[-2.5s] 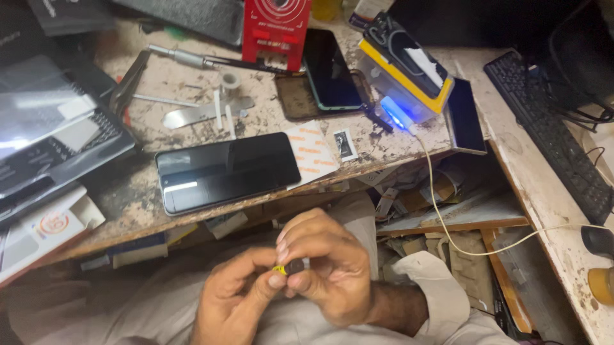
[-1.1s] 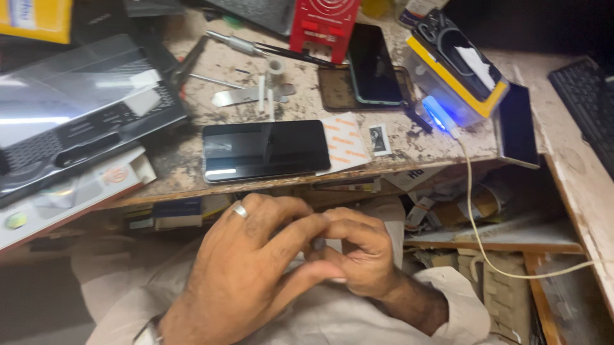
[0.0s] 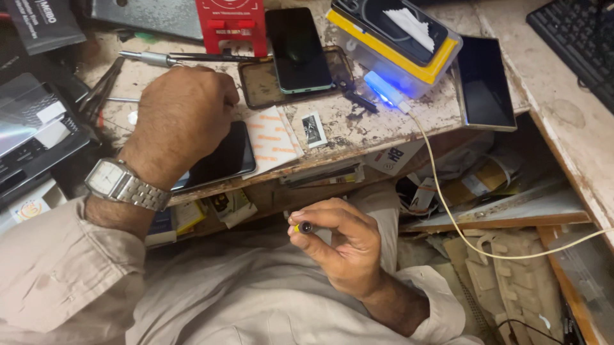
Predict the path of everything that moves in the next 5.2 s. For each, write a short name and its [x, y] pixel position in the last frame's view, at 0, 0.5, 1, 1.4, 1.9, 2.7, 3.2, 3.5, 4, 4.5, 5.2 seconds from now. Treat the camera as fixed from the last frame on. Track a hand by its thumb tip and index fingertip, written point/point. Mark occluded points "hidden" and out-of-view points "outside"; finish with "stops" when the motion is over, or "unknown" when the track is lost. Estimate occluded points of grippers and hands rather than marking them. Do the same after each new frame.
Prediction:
small black glue tube with yellow label: [302, 228] [306, 226] [307, 226] [291, 232] [294, 214] [281, 155] [307, 164] [300, 162] [241, 157] [228, 161] [228, 160]
left hand: [221, 107]/[229, 104] [226, 109]/[228, 98] [243, 176]/[232, 112] [250, 181]/[236, 116] [256, 183]/[230, 103] [177, 238]/[145, 201] [218, 197]/[193, 151] [167, 211]/[119, 165] [182, 220]/[125, 170] [192, 210]/[124, 161] [193, 212]/[132, 158]
right hand: [293, 236]/[300, 219] [299, 236]/[302, 215] [298, 235]/[303, 216] [287, 246]/[293, 226] [288, 224]/[286, 208] [281, 169]/[286, 148] [308, 178]/[315, 158] [301, 177]/[306, 158] [247, 170]/[245, 154] [236, 169]/[230, 152] [237, 169]/[231, 152]

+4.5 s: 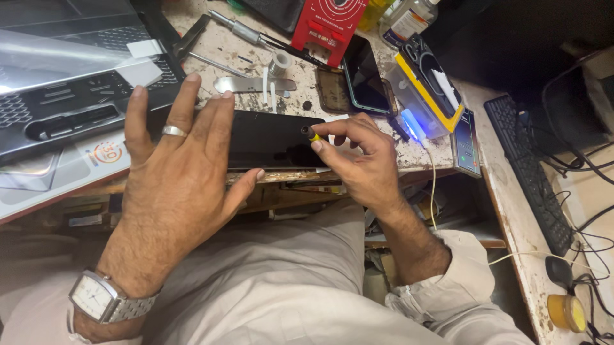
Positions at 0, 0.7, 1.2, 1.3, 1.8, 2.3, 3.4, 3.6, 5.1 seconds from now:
small black glue tube with yellow label: [311, 135] [311, 134] [310, 132] [321, 128] [345, 186] [300, 194] [244, 197] [244, 197] [293, 196]
small white cleaning cloth: [446, 88] [446, 88] [446, 88] [446, 88] [446, 88] [446, 88] [272, 145] [271, 137] [436, 85]
left hand: [259, 169]/[220, 96] [254, 172]/[225, 96] [266, 179]/[229, 90] [268, 174]/[237, 99] [323, 206]/[324, 177] [296, 214]/[295, 191] [245, 209]/[236, 188] [247, 211]/[236, 189] [286, 211]/[282, 188]
right hand: [317, 145]/[317, 128] [318, 145]/[317, 128] [317, 142]/[317, 126] [323, 139]/[325, 123] [343, 196]/[351, 179] [431, 109]/[436, 97] [300, 162]/[281, 145] [290, 160]/[269, 142] [291, 208]/[295, 192]

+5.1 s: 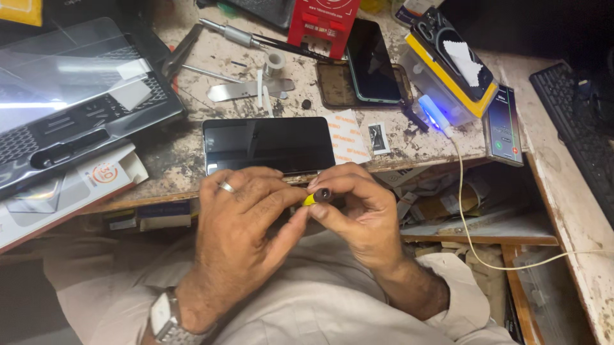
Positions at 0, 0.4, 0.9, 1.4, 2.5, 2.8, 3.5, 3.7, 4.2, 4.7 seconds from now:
small black glue tube with yellow label: [317, 197] [409, 160] [397, 161] [397, 159] [422, 138] [398, 143] [385, 130] [398, 121] [492, 91] [454, 136]
white sheet with orange logos: [347, 137] [347, 137] [347, 137] [347, 137] [347, 137] [347, 137] [363, 136] [369, 130] [397, 102] [384, 140]
black smartphone with blank glossy screen: [268, 146] [308, 145] [310, 144] [322, 144] [322, 142] [320, 141] stops
left hand: [309, 213]/[303, 191] [309, 176]/[304, 112] [308, 179]/[309, 115] [316, 178]/[315, 115] [314, 177]/[319, 101] [310, 177]/[314, 111] [314, 176]/[316, 107] [312, 175]/[313, 109] [310, 174]/[310, 108] [309, 171]/[308, 106]
right hand: [316, 209]/[320, 193] [401, 169]/[415, 158] [393, 171]/[403, 159] [392, 169]/[403, 156] [414, 150]/[427, 136] [395, 157]/[399, 143] [382, 143]/[386, 128] [398, 131]/[403, 119] [486, 102]/[499, 92] [448, 145]/[457, 139]

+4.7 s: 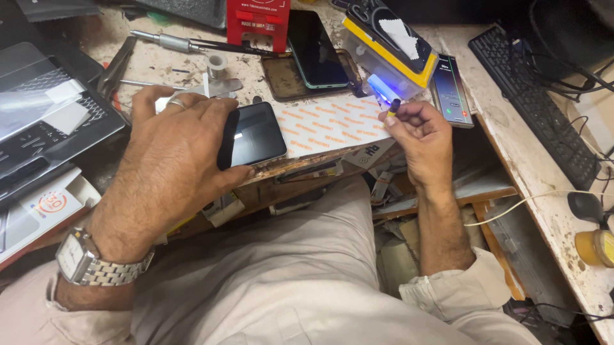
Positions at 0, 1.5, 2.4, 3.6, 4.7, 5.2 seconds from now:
small black glue tube with yellow label: [393, 108] [362, 115] [384, 131] [543, 145] [539, 145] [439, 132]
white sheet with orange logos: [328, 125] [312, 131] [295, 122] stops
smartphone with green line on its display: [450, 91] [450, 91] [450, 91] [446, 80] [431, 140] [299, 153]
black smartphone with blank glossy screen: [245, 136] [243, 143] [200, 138] stops
left hand: [247, 172]/[230, 104] [251, 178]/[239, 103] [338, 130]/[328, 86] [442, 106]/[444, 114] [430, 196]/[430, 123] [310, 211]/[300, 149]
right hand: [390, 119]/[397, 111] [358, 126]/[364, 114] [384, 142]/[393, 129] [544, 151]/[542, 146] [538, 152]/[544, 141] [439, 140]/[441, 129]

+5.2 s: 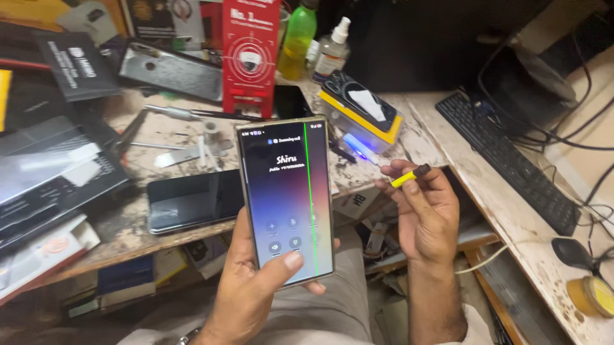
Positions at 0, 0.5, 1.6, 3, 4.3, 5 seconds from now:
small black glue tube with yellow label: [410, 176] [304, 177] [231, 176] [189, 196] [188, 202] [187, 202]
left hand: [297, 253]/[287, 199] [175, 344]/[227, 264] [135, 255]/[94, 169] stops
right hand: [410, 183]/[411, 174] [304, 186]/[310, 173] [234, 187]/[233, 174] [200, 205]/[193, 190] stops

